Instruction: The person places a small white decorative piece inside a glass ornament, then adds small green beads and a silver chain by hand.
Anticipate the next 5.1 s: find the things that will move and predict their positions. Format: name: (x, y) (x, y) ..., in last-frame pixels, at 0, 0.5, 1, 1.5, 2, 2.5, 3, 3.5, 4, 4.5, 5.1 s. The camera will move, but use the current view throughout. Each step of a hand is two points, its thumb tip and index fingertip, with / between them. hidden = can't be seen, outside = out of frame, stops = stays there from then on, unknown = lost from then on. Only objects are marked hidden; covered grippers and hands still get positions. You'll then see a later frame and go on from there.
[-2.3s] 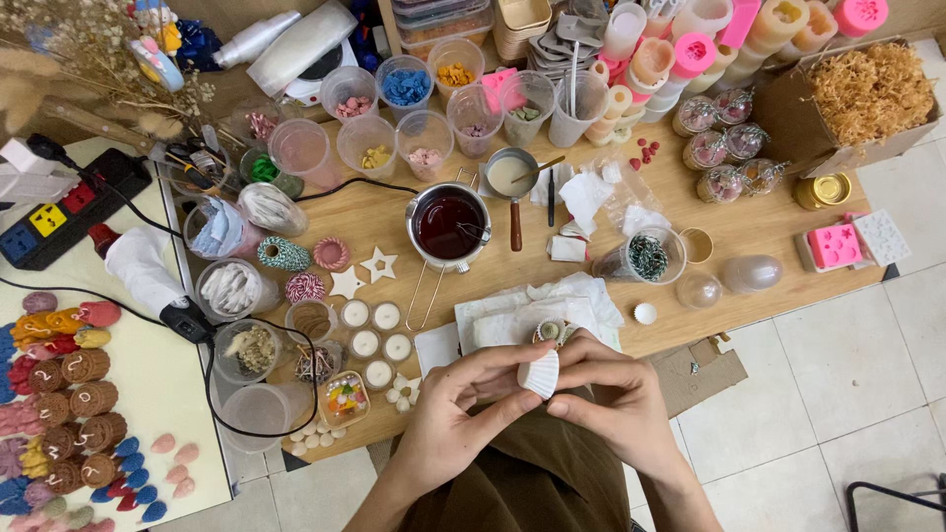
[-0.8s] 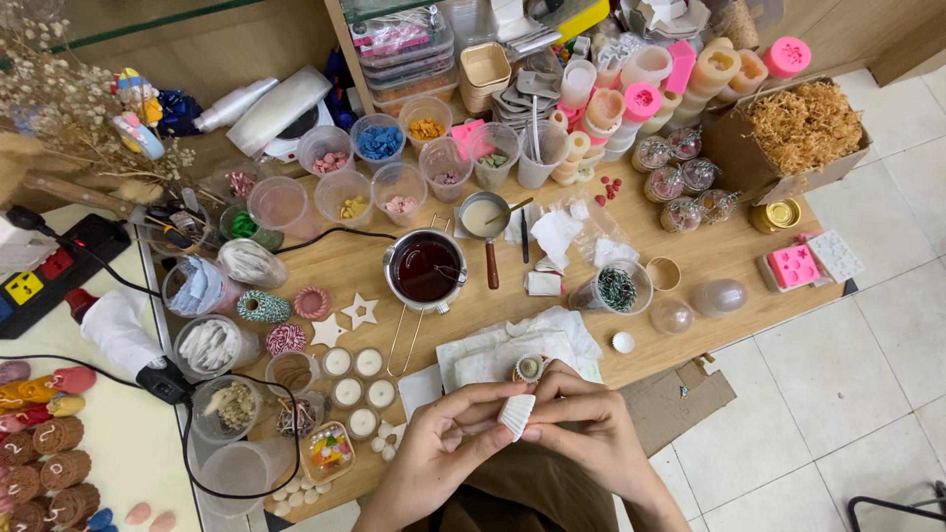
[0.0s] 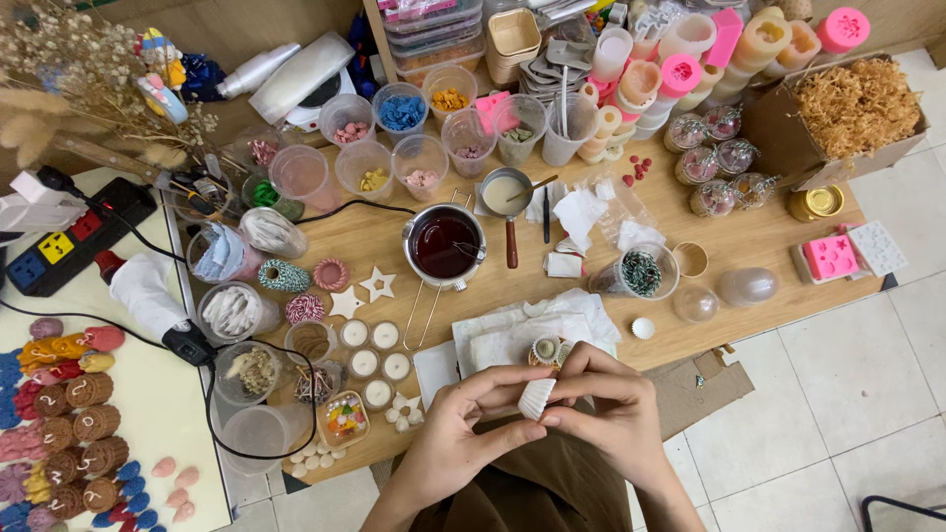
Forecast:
stack of white paper liners: (535, 398) (537, 396) (505, 355) (490, 371) hidden hidden hidden hidden hidden outside hidden
white fluted paper liner: hidden hidden (557, 352) (593, 334) (449, 357) (274, 495) outside outside outside outside (331, 457)
small green wax piece: hidden hidden hidden hidden hidden hidden hidden hidden outside outside (331, 457)
left hand: (538, 429)/(546, 373) (543, 427)/(550, 370) (518, 380)/(505, 341) (491, 369)/(489, 361) (427, 391)/(429, 361) (278, 504)/(291, 453) outside outside outside outside/(140, 515) (326, 442)/(347, 414)
right hand: (547, 419)/(545, 393) (551, 412)/(550, 397) (582, 366)/(582, 361) (618, 317)/(605, 321) (468, 355)/(466, 326) (281, 519)/(254, 516) outside outside outside outside (297, 506)/(286, 453)

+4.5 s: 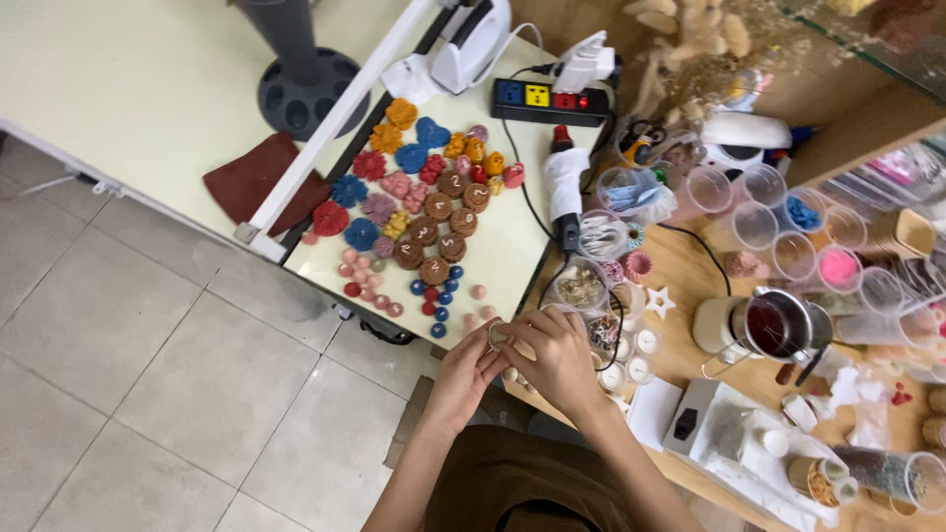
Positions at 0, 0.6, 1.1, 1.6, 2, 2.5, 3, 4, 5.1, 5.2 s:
stack of white paper liners: (773, 442) hidden hidden hidden hidden hidden hidden outside outside outside
white fluted paper liner: (498, 335) (623, 414) (798, 531) (726, 522) (717, 493) (718, 487) (722, 487) hidden (719, 480) (719, 480)
small green wax piece: (500, 335) (623, 414) (798, 531) (727, 521) (718, 493) (718, 487) (723, 487) hidden (720, 480) (720, 480)
left hand: (481, 335)/(498, 322) (687, 409)/(697, 401) (863, 516)/(892, 480) (868, 511)/(902, 500) (860, 502)/(883, 494) (870, 507)/(881, 492) (852, 503)/(875, 486) outside outside outside
right hand: (503, 347)/(502, 328) (765, 458)/(793, 419) outside outside (856, 530)/(897, 524) (855, 528)/(883, 524) (865, 528)/(901, 524) outside/(943, 512) outside outside

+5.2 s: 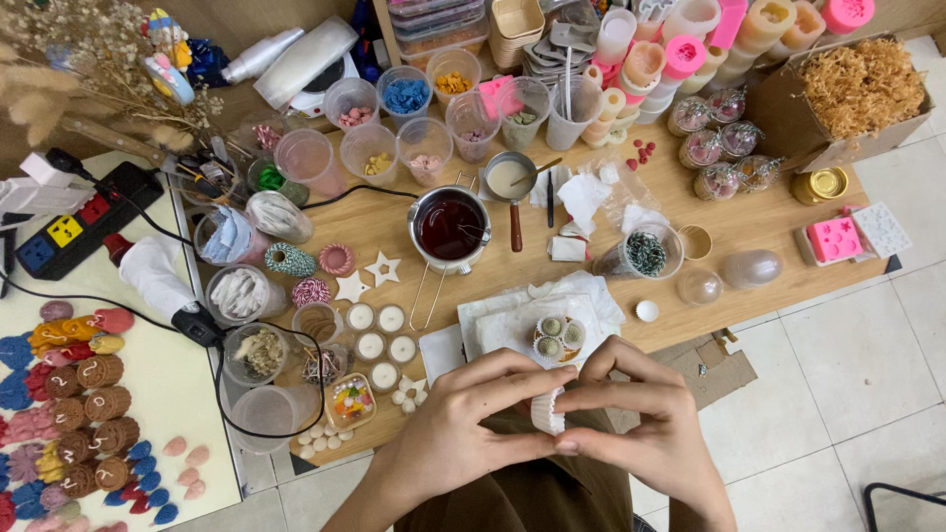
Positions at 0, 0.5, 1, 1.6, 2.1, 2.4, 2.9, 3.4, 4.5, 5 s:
stack of white paper liners: (547, 411) (555, 426) (557, 427) (552, 426) (507, 347) (495, 336) (470, 364) stops
white fluted paper liner: hidden hidden hidden hidden (583, 333) (580, 324) (530, 316) (378, 411) outside outside
left hand: (561, 451)/(572, 371) (574, 465)/(581, 390) (574, 466)/(581, 394) (572, 467)/(584, 397) (522, 366)/(511, 330) (508, 353)/(492, 323) (493, 370)/(465, 326) (357, 438)/(360, 389) outside outside
right hand: (561, 446)/(561, 400) (570, 446)/(567, 416) (572, 455)/(568, 419) (570, 440)/(567, 417) (606, 341)/(603, 336) (611, 323)/(610, 297) (544, 339)/(548, 295) (396, 422)/(378, 407) outside outside

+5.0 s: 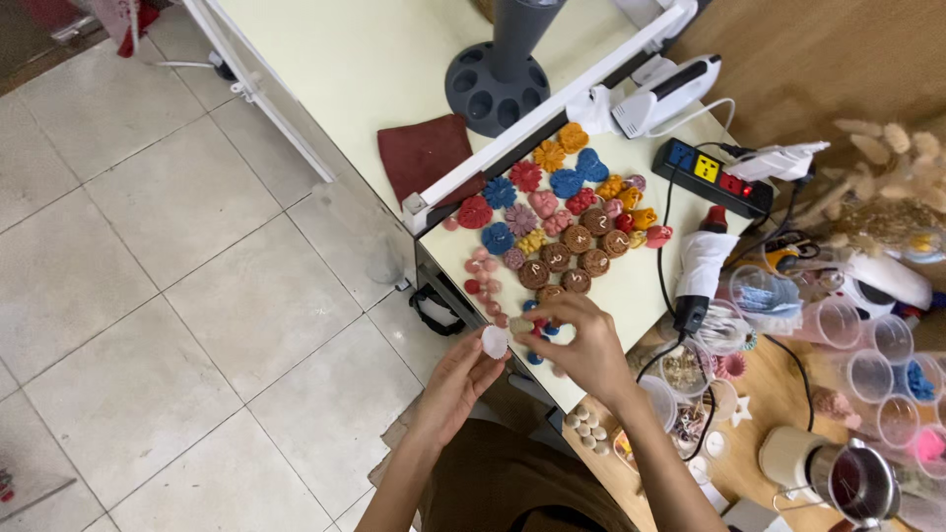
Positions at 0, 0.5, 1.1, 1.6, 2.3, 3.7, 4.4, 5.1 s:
white fluted paper liner: (494, 341) (645, 387) outside outside outside outside outside outside
small green wax piece: (520, 325) (660, 390) outside outside outside outside outside outside
left hand: (475, 342)/(492, 330) (621, 381)/(632, 375) outside outside outside outside outside outside
right hand: (525, 336)/(528, 314) (665, 404)/(674, 385) outside outside outside outside outside outside

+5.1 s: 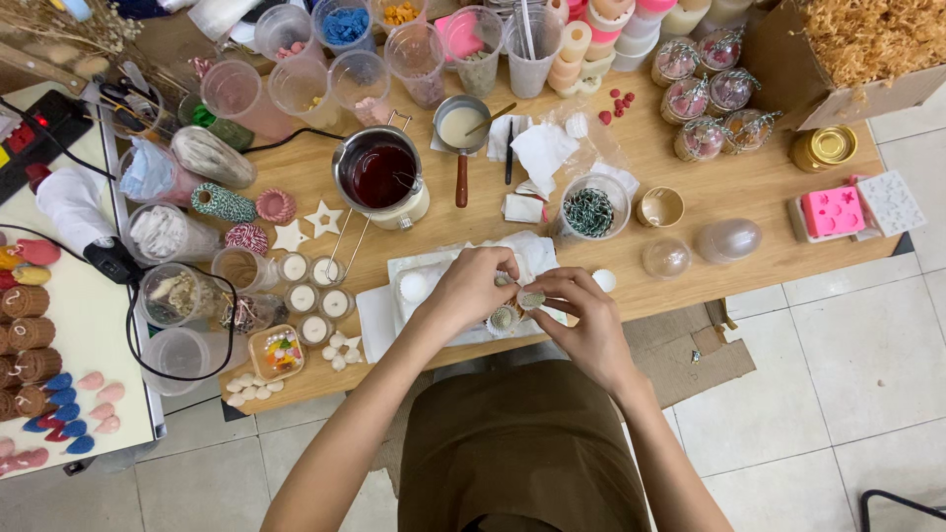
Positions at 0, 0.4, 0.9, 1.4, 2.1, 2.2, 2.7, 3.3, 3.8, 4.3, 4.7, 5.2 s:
white fluted paper liner: (531, 299) (523, 301) (524, 304) hidden hidden hidden hidden hidden (511, 307) (511, 307) hidden hidden
small green wax piece: (531, 299) (523, 301) (524, 304) hidden hidden hidden hidden hidden (511, 307) (511, 307) hidden hidden
left hand: (516, 288)/(510, 277) (519, 285)/(508, 278) (518, 288)/(523, 241) (531, 311)/(527, 256) (533, 308)/(535, 261) (529, 307)/(534, 262) (526, 302)/(531, 262) (527, 307)/(527, 262) (533, 345)/(464, 278) (498, 335)/(438, 276) (482, 313)/(470, 271) (484, 313)/(476, 272)
right hand: (533, 314)/(528, 285) (528, 318)/(530, 286) (529, 322)/(529, 283) (536, 306)/(531, 288) (548, 307)/(570, 265) (553, 304)/(576, 265) (565, 302)/(589, 267) (592, 305)/(613, 273) (554, 301)/(545, 273) (513, 321)/(519, 273) (508, 296)/(497, 269) (499, 295)/(498, 274)

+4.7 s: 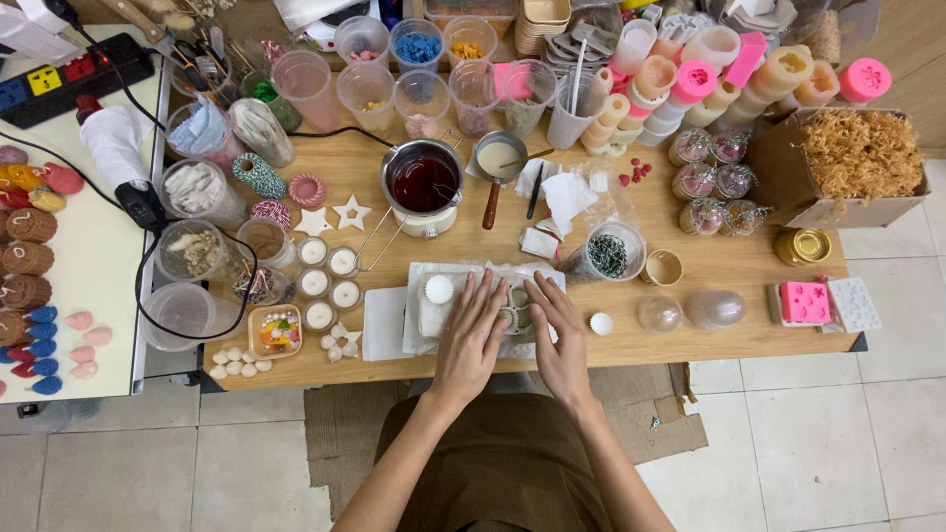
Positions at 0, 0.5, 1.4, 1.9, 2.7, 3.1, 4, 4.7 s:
left hand: (505, 319)/(502, 279) (507, 320)/(508, 280) (507, 317)/(510, 283) (508, 319)/(510, 284) (507, 317)/(511, 281) (497, 331)/(488, 286) (352, 366)/(345, 345) (346, 367)/(340, 344)
right hand: (533, 307)/(527, 282) (524, 305)/(526, 287) (520, 306)/(525, 291) (527, 306)/(523, 288) (526, 303)/(525, 284) (537, 295)/(533, 273) (269, 251)/(267, 239) (274, 240)/(273, 235)

